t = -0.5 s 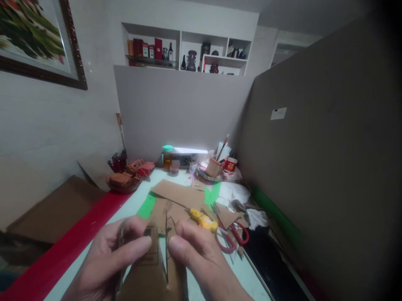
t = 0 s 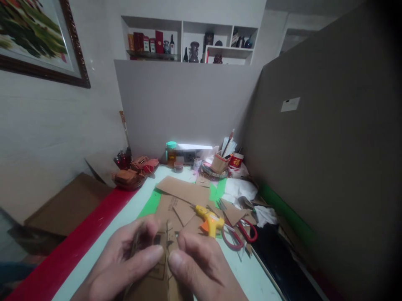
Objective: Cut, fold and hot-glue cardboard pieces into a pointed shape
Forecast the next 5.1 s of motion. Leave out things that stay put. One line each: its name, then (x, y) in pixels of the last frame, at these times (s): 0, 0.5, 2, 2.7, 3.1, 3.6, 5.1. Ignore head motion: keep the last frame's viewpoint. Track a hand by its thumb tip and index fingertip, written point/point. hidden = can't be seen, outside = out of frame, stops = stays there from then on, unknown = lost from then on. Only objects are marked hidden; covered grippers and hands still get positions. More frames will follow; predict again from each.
folded pointed cardboard model: (157, 272) (158, 276) (149, 274) (169, 287) (175, 289) (177, 286) (179, 228)
right hand: (166, 254)/(181, 278) (170, 258)/(183, 279) (173, 274)/(164, 244) outside outside outside/(183, 288) (195, 204)/(195, 229)

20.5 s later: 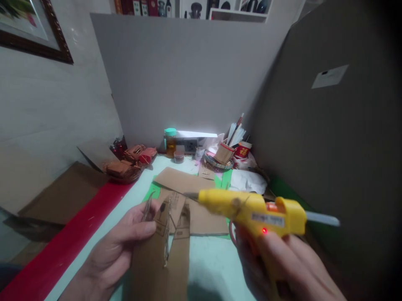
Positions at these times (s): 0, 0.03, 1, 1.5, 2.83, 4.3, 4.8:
folded pointed cardboard model: (161, 251) (160, 251) (166, 244) (169, 241) (168, 252) (173, 267) (172, 268)
yellow hot glue gun: (259, 213) (259, 213) (216, 224) stops

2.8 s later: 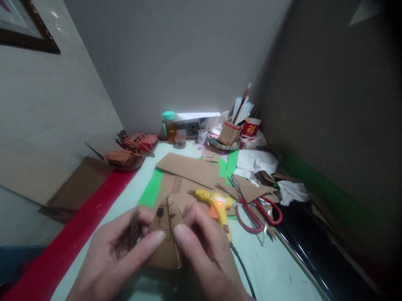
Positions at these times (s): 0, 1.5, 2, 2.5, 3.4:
folded pointed cardboard model: (162, 238) (168, 254) (167, 254) (165, 256) (170, 257)
right hand: (178, 225)/(190, 244) (179, 238)/(196, 260) (180, 240)/(198, 259) (177, 240)/(194, 258) (180, 232)/(193, 252)

